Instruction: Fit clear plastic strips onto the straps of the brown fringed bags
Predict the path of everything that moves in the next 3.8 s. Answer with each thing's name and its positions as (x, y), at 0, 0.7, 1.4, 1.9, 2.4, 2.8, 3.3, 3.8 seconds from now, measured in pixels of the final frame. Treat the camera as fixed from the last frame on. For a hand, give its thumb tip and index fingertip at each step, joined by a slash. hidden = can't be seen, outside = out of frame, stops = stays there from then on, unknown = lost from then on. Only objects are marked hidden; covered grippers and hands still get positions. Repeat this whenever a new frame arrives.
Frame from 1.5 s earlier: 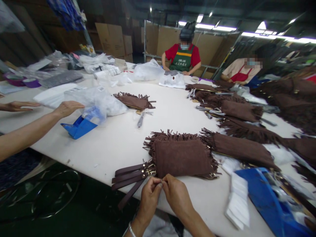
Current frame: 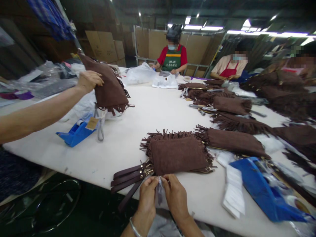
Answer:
left hand: (161, 180)/(160, 179) (162, 180)/(161, 180) (165, 181)/(165, 181) (165, 180)/(166, 177) (163, 182)/(164, 176) (165, 181)/(167, 180) (162, 180)/(164, 187) (154, 184)/(156, 183)
right hand: (164, 179)/(163, 182) (162, 180)/(161, 181) (165, 185)/(161, 181) (163, 182)/(165, 180) (162, 181)/(165, 181) (163, 182)/(163, 182) (169, 187)/(167, 183) (172, 173)/(173, 177)

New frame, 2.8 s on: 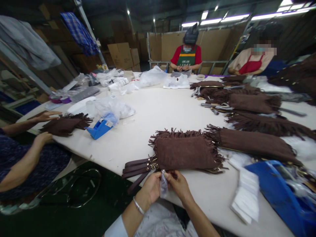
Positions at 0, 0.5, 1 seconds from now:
left hand: (168, 173)/(170, 172) (166, 172)/(167, 178) (158, 173)/(161, 174)
right hand: (166, 174)/(168, 175) (171, 178)/(170, 175) (175, 167)/(177, 171)

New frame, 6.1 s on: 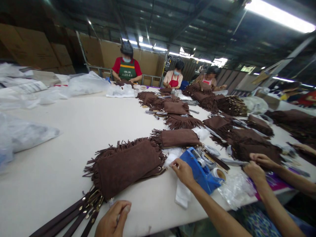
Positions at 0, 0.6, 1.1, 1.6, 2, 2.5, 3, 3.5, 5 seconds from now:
long clear plastic sleeve: hidden (175, 165) (179, 169) (154, 200) (156, 202) (147, 200) (167, 197) (176, 160) (177, 155)
small stack of clear plastic strips: (171, 158) (175, 157) (182, 167) (175, 157) (173, 162) (175, 157) stops
right hand: (172, 164)/(172, 166) (179, 164)/(177, 167) (183, 176)/(183, 182) (169, 165)/(168, 168) (173, 181)/(173, 172) (161, 212)/(161, 196) (172, 174)/(172, 170) (182, 159)/(179, 159) (183, 149)/(185, 141)

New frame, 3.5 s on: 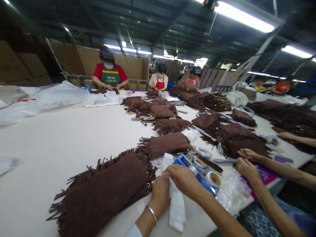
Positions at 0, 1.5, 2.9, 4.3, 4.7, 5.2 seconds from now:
long clear plastic sleeve: (165, 172) (166, 165) outside hidden hidden outside
left hand: (165, 181)/(168, 179) (170, 172)/(176, 169) outside unknown
right hand: (170, 173)/(167, 172) (172, 158)/(174, 148) outside outside outside outside

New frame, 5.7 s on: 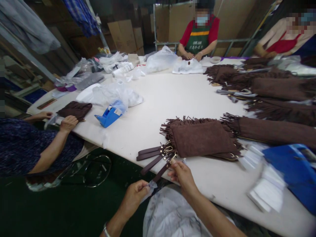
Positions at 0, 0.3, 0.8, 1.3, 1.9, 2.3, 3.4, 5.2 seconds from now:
long clear plastic sleeve: (150, 189) (157, 181) (167, 173) (170, 162) (176, 160) (175, 165) (173, 175) hidden
brown bag wrist strap: (160, 173) (163, 169) (168, 173) (171, 163) (177, 162) (176, 167) (174, 177) hidden
left hand: (152, 186)/(152, 189) (159, 177)/(161, 178) (171, 165)/(171, 164) (171, 165)/(170, 165) (177, 155)/(178, 155) (178, 154)/(179, 156) (177, 159)/(175, 159) unknown
right hand: (171, 161)/(170, 163) (172, 160)/(171, 163) (177, 157)/(174, 163) (179, 156)/(176, 157) (181, 157)/(177, 160) (181, 166)/(181, 163) (181, 162)/(180, 162) outside

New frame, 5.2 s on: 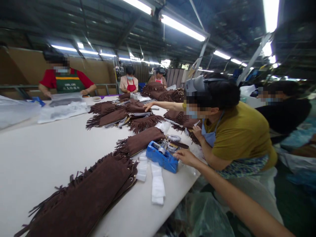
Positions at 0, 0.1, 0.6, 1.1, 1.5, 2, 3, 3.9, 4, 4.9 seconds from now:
right hand: (175, 156)/(176, 158) (174, 158)/(175, 159) (180, 158)/(182, 161) (158, 191)/(158, 189) outside outside outside outside outside outside

